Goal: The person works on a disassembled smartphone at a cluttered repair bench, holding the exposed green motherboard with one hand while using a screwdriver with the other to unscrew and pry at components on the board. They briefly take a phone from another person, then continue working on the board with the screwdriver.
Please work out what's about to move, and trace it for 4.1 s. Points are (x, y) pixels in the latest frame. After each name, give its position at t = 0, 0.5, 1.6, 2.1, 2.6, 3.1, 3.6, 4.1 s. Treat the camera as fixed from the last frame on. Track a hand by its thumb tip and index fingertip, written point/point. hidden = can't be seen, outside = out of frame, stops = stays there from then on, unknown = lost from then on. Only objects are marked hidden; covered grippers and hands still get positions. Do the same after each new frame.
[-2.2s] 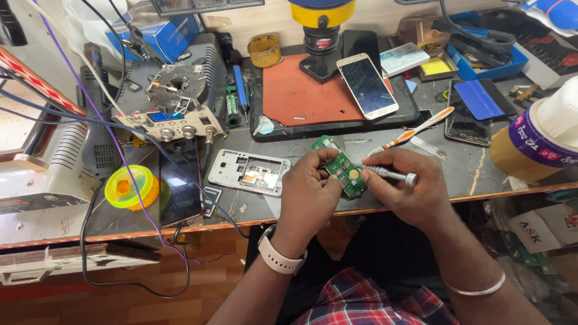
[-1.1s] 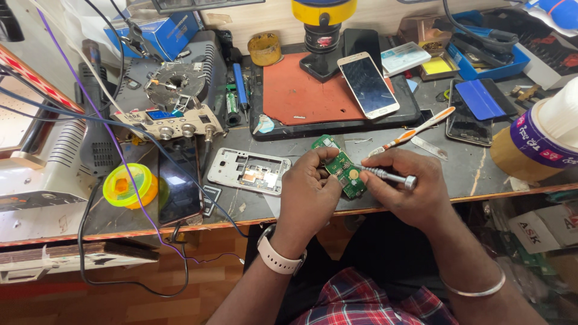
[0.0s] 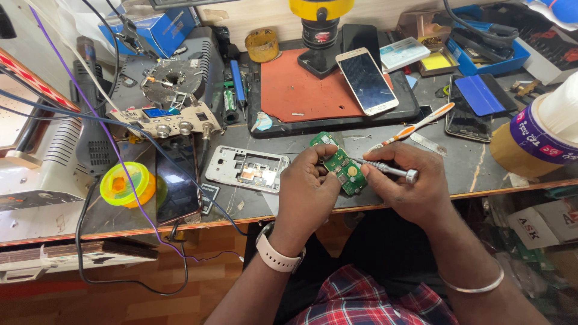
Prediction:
silver precision screwdriver: (388, 169) (386, 173) (372, 174) (373, 172) (372, 175) stops
right hand: (365, 173)/(368, 160) (364, 173)/(367, 159) (362, 177)/(366, 163) (363, 179)/(367, 165) (361, 181)/(365, 166) stops

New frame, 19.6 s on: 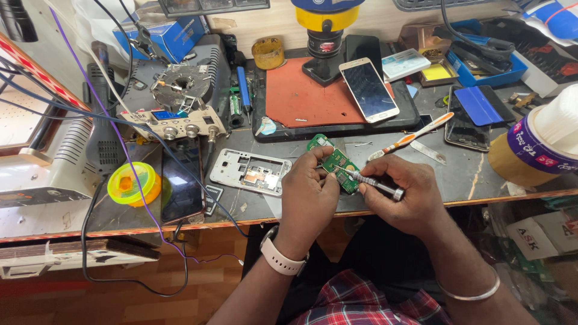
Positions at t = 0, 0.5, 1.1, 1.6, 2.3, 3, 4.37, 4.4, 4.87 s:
silver precision screwdriver: (372, 182) (370, 185) (375, 179) (375, 176) (375, 177) (376, 178) (380, 182) (378, 181) (411, 162)
right hand: (363, 190)/(365, 175) (362, 190)/(365, 175) (365, 183)/(369, 170) (366, 184)/(368, 171) (366, 183)/(370, 170) (366, 183)/(369, 170) (370, 185)/(376, 171) (369, 186)/(375, 172) (402, 169)/(402, 150)

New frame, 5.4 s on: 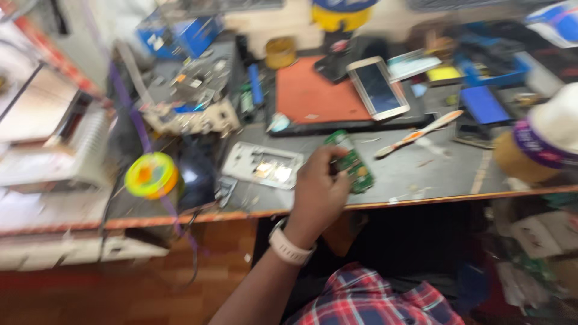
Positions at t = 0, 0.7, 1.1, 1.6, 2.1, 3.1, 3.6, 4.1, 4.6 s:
green phone motherboard: (350, 162) (351, 162) (343, 163) (349, 159) (343, 150) stops
silver precision screwdriver: hidden hidden (430, 166) (408, 183) (397, 170) (382, 171) stops
left hand: (342, 173)/(341, 154) (342, 172)/(341, 153) (337, 175)/(336, 153) (335, 167)/(349, 152) (329, 156)/(347, 144) stops
right hand: outside (549, 205)/(565, 181) (418, 170)/(415, 155) (402, 194)/(402, 178) (398, 183)/(397, 171) (388, 178)/(383, 166) stops

